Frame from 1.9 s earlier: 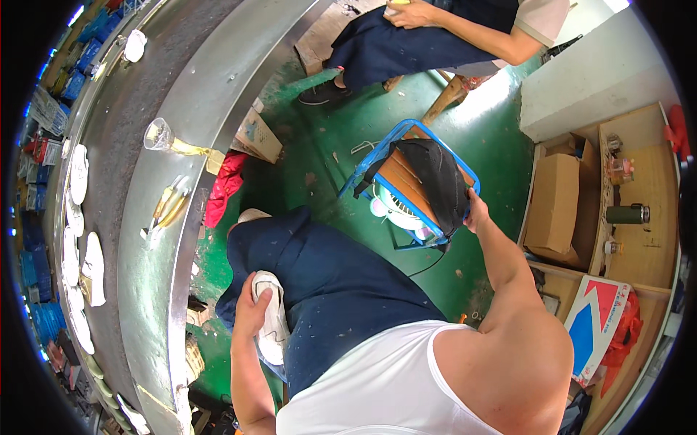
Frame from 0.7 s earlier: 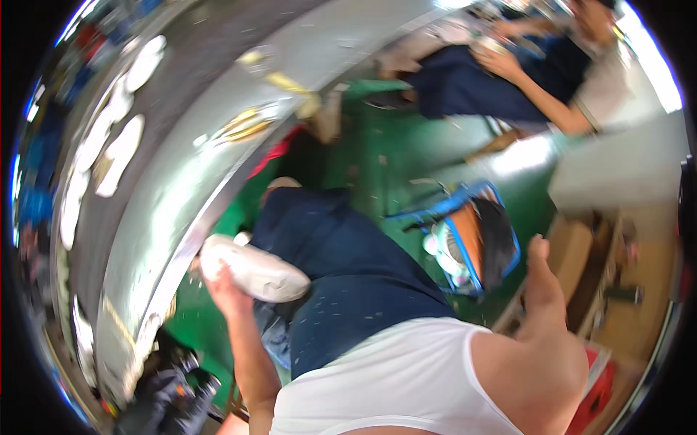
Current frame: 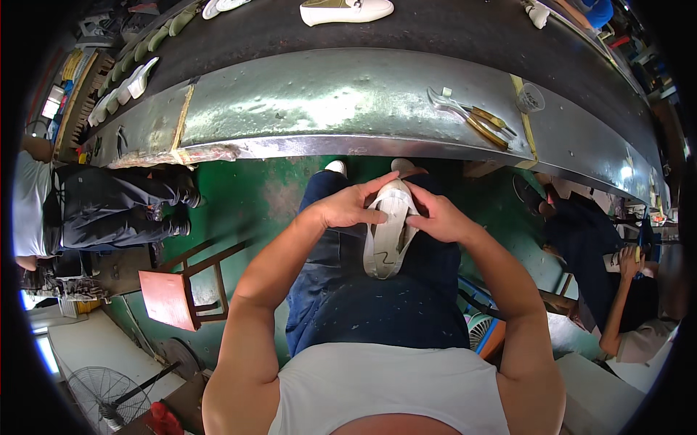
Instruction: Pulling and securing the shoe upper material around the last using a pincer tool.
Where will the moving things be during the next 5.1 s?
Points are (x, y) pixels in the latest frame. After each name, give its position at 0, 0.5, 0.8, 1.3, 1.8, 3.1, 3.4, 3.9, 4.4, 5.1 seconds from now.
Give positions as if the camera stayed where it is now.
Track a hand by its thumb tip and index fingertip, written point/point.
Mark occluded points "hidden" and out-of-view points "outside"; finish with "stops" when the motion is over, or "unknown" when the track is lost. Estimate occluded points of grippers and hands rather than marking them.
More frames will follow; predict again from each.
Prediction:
white and olive sneaker on a last: (389, 231) (401, 234) (391, 231) (382, 228) (386, 229) (386, 232) (387, 232) (353, 247) (361, 238) (413, 240)
metal lasting pincers with brass-colored handles: (470, 116) (470, 116) (470, 116) (441, 208) (412, 223) (413, 223) (415, 229) (393, 223) (399, 196) (451, 185)
left hand: (387, 218)/(398, 175) (418, 201)/(419, 179) (399, 201)/(399, 180) (382, 193)/(381, 173) (384, 193)/(385, 176) (386, 202)/(389, 182) (388, 197)/(382, 178) (358, 274)/(347, 225) (364, 260)/(352, 218) (396, 261)/(411, 210)
right hand: (407, 222)/(403, 180) (425, 200)/(420, 190) (448, 161)/(457, 148) (442, 225)/(437, 225) (407, 232)/(402, 237) (416, 246)/(420, 242) (423, 254)/(427, 245) (372, 240)/(371, 218) (375, 216)/(374, 206) (437, 216)/(438, 202)

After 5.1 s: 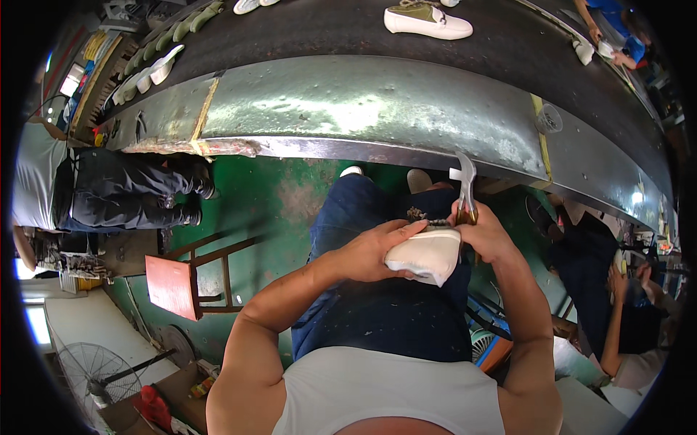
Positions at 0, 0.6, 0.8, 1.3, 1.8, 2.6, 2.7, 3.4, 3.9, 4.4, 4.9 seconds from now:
white and olive sneaker on a last: (425, 250) (407, 239) (406, 241) (419, 240) (418, 240) (426, 239) (426, 239) (408, 237) stops
metal lasting pincers with brass-colored handles: (466, 199) (447, 216) (446, 218) (452, 270) (434, 257) (436, 259) (436, 259) (418, 261) (434, 236) (427, 213) (425, 240)
left hand: (407, 270)/(425, 221) (407, 210)/(397, 224) (401, 214)/(400, 230) (408, 260)/(403, 225) (407, 268)/(403, 224) (407, 267)/(399, 222) (408, 267)/(400, 222) (384, 226)/(392, 226) (402, 237)/(400, 214) (413, 249)/(415, 218) (405, 261)/(392, 233)
right hand: (450, 229)/(452, 215) (421, 232)/(437, 227) (431, 242)/(440, 232) (453, 282)/(452, 273) (453, 264)/(451, 250) (447, 274)/(449, 259) (448, 275)/(451, 262) (424, 276)/(427, 264) (439, 249)/(444, 239) (430, 222)/(442, 226) (428, 255)/(436, 252)

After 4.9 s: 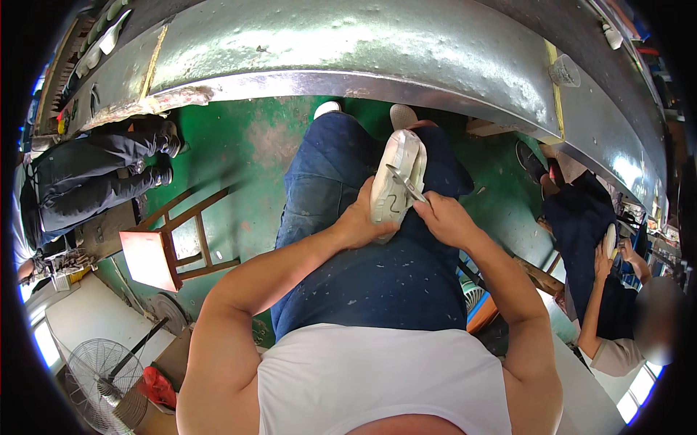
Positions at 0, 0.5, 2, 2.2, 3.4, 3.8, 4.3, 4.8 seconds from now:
white and olive sneaker on a last: (397, 185) (371, 179) (394, 182) stops
metal lasting pincers with brass-colored handles: (414, 190) (395, 192) (423, 198) (422, 189) (431, 191) (434, 192) (453, 166) (448, 174)
left hand: (392, 215)/(376, 180) (345, 202)/(350, 167) (390, 172)/(377, 176) (390, 168)/(379, 173) (393, 169)/(397, 160) (406, 165)/(400, 156) (414, 167)/(398, 156) (413, 172)/(401, 159)
right hand: (418, 208)/(426, 204) (396, 205)/(394, 194) (430, 224)/(425, 223) (424, 214)/(421, 204) (442, 202)/(443, 195) (434, 208)/(437, 211) (456, 187)/(452, 192) (448, 189)/(452, 201)

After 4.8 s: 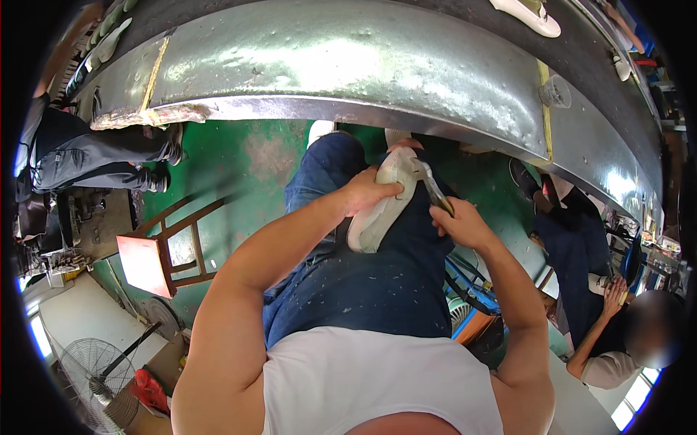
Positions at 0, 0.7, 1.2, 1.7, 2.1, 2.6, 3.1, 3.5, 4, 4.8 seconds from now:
white and olive sneaker on a last: (384, 200) (385, 199) (390, 202) (388, 201) (386, 202) (392, 199) (368, 190) (275, 160) (323, 156) (549, 17)
metal lasting pincers with brass-colored handles: (436, 192) (409, 223) (416, 236) (415, 252) (431, 216) (418, 194) (500, 99) (506, 103) stops
left hand: (401, 190)/(391, 176) (400, 184)/(398, 176) (399, 205)/(386, 177) (389, 211)/(374, 170) (376, 244)/(365, 181) (388, 225)/(376, 172) (375, 171)/(373, 145) (222, 113)/(279, 107) (250, 113)/(312, 94) (342, 151)/(353, 141)
right hand: (435, 207)/(438, 218) (424, 241)/(422, 213) (431, 250)/(432, 239) (436, 258)/(433, 246) (435, 240)/(441, 243) (426, 209)/(427, 217) (530, 113)/(527, 86) (521, 120)/(480, 99) (366, 217)/(325, 196) (540, 63)/(539, 53)

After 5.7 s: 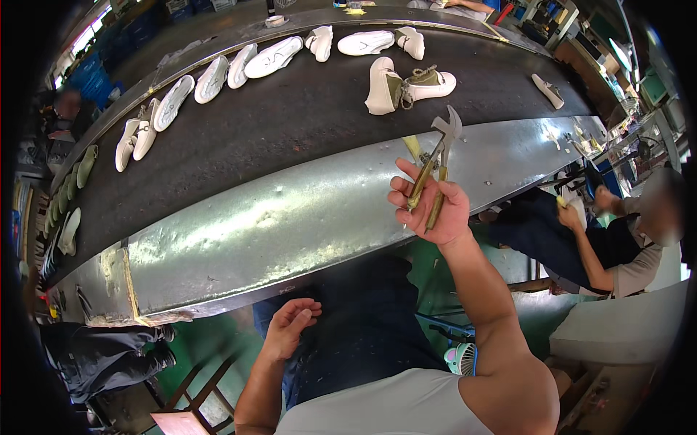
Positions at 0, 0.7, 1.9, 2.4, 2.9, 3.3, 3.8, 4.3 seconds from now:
metal lasting pincers with brass-colored handles: (437, 163) (379, 201) (371, 211) (403, 235) (430, 310) (374, 305) (339, 303) (347, 329)
white sneaker on a last, marked sole: (273, 58) (273, 58) (265, 85) (211, 287) (251, 260) (324, 369) (323, 362) (318, 358)
white sneaker on a last, marked sole: (242, 65) (242, 65) (243, 81) (187, 239) (201, 258) stops
right hand: (448, 181)/(400, 164) (381, 215)/(392, 189) (384, 222)/(388, 198) (402, 244)/(408, 222) (426, 327)/(418, 317) (368, 337)/(370, 311) (341, 317)/(340, 298) (358, 344)/(351, 342)

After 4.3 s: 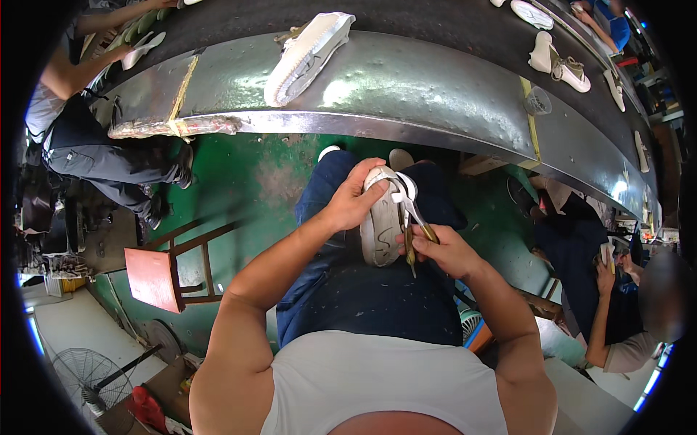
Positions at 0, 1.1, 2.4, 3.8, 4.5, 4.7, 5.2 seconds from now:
metal lasting pincers with brass-colored handles: (412, 215) (411, 221) (459, 224) (417, 238) (428, 220) (437, 226) (424, 199)
white sneaker on a last, marked sole: (383, 217) (389, 218) (407, 215) (405, 214) (405, 206) stops
left hand: (385, 185)/(386, 166) (388, 187)/(390, 170) (383, 247)/(386, 206) (382, 218)/(382, 210) (393, 220)/(392, 195) (398, 227)/(405, 199) (397, 234)/(396, 205)
right hand: (414, 238)/(403, 236) (419, 246)/(426, 234) (455, 242)/(442, 240) (435, 253)/(435, 243) (445, 234)/(442, 222) (447, 240)/(449, 233) (429, 219)/(437, 221)

